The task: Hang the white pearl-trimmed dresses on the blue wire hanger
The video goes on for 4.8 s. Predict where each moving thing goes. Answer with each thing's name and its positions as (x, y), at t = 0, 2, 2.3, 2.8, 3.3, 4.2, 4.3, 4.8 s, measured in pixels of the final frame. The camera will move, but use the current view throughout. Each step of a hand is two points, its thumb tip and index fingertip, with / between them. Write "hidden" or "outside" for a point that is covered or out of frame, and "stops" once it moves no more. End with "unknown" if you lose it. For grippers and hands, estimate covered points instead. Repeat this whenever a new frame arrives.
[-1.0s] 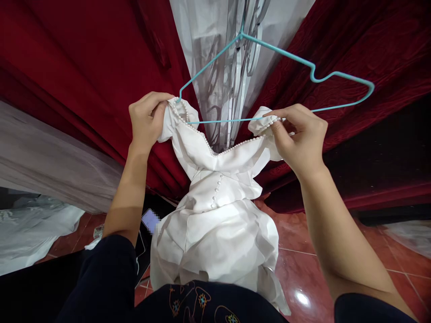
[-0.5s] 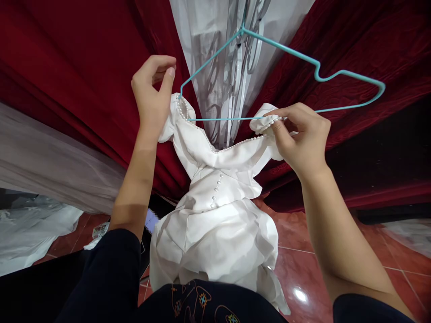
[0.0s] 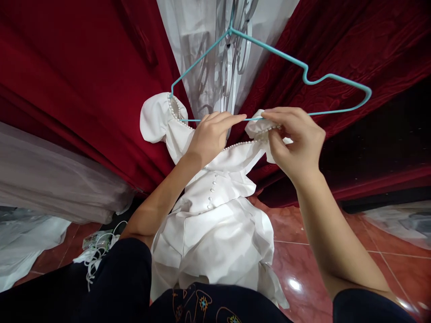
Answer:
left hand: (219, 126)/(245, 117) (227, 139)/(232, 122) (224, 140)/(234, 124) (210, 143)/(212, 131) (211, 134)/(210, 132) (189, 129)/(182, 127) (186, 130)/(180, 124) (145, 112)/(125, 110)
right hand: (275, 130)/(262, 120) (302, 59)/(309, 44) (237, 128)/(230, 124) (241, 135)/(237, 131) (237, 135)/(236, 125) (234, 125)/(249, 125) (237, 123)/(251, 125) (245, 116)/(254, 126)

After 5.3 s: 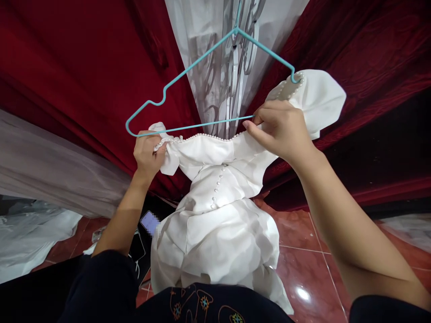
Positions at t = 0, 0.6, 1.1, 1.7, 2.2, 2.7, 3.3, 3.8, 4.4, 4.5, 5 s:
blue wire hanger: (231, 81) (227, 80) (230, 79) (233, 78) (238, 81) (241, 80) (239, 81) (240, 82) (233, 78) (232, 78) (228, 81)
left hand: (166, 142)/(157, 144) (152, 124)/(154, 130) unknown
right hand: (245, 124)/(258, 133) (282, 99)/(289, 79) (324, 73)/(320, 80) (295, 123)/(299, 119) (263, 124)/(248, 119) (269, 124)/(252, 122) (266, 126)/(247, 123) (266, 127)/(249, 123) (317, 121)/(326, 128) (356, 104)/(358, 124) (329, 66)/(350, 77)

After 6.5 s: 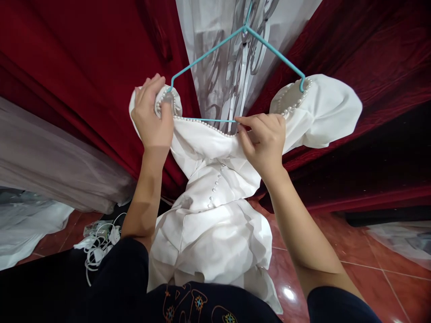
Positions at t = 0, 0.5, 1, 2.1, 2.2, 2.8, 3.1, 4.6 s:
left hand: (165, 98)/(164, 80) (149, 128)/(151, 129) (169, 148)/(167, 154) (189, 128)/(207, 122) (191, 128)/(209, 121) (199, 133)/(216, 123) (175, 142)/(184, 135) (217, 128)/(236, 129)
right hand: (242, 126)/(236, 123) (241, 120)/(243, 123) (239, 121)/(241, 126) (351, 82)/(328, 71) unknown

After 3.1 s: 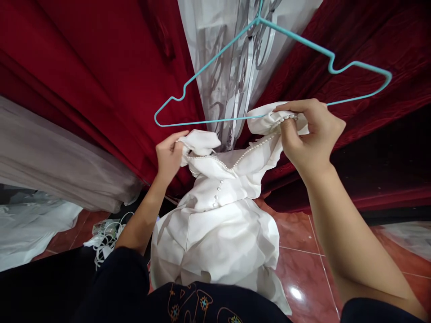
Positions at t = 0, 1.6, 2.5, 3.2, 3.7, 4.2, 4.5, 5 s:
blue wire hanger: (257, 74) (248, 73) (243, 76) (245, 74) (251, 76) (248, 74) stops
left hand: (180, 141)/(188, 134) (223, 125)/(243, 125) (217, 127)/(239, 123) (225, 126)/(244, 122) (178, 90)/(170, 91) (164, 139)/(165, 142) (196, 130)/(207, 130) (206, 127)/(221, 126)
right hand: (286, 123)/(273, 116) (365, 116)/(379, 125) (285, 103)/(289, 88) (249, 127)/(241, 115) (244, 121)/(242, 122) (241, 118)/(243, 121) (239, 121)/(240, 124) (297, 94)/(322, 68)

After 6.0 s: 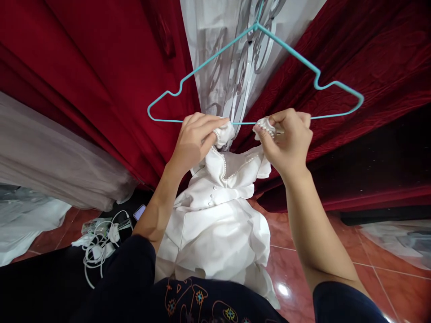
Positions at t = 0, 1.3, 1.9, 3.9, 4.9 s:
left hand: (212, 134)/(229, 129) (131, 38)/(135, 44) (182, 96)/(188, 76) (223, 126)/(244, 126) (171, 92)/(180, 90)
right hand: (255, 127)/(268, 130) (249, 129)/(260, 132) (254, 128)/(261, 129) (312, 62)/(330, 67) (248, 121)/(238, 122)

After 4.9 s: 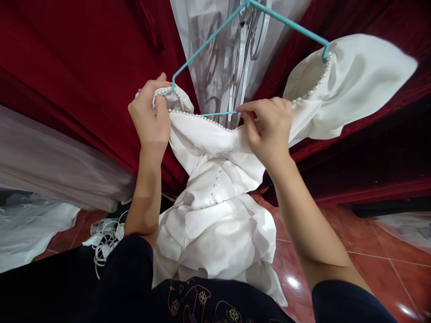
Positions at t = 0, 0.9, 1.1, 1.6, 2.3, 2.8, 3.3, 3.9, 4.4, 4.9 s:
blue wire hanger: (246, 65) (246, 62) (246, 59) (238, 59) (246, 61) (247, 63) (246, 62) (241, 63) (238, 61) (241, 64)
left hand: (162, 88)/(171, 84) (196, 123)/(215, 114) (195, 124)/(213, 117) (189, 117)/(202, 114) (193, 135)/(199, 129) (128, 72)/(125, 68) (230, 106)/(246, 102) (225, 120)/(248, 116) (220, 121)/(242, 117) (226, 122)/(250, 113)
right hand: (245, 112)/(235, 114) (247, 114)/(240, 112) (296, 82)/(330, 35) (367, 95)/(359, 81) (276, 119)/(261, 114) (275, 118)/(262, 117) (268, 120)/(257, 114) (415, 66)/(428, 64) (361, 47)/outside (310, 87)/(324, 54)

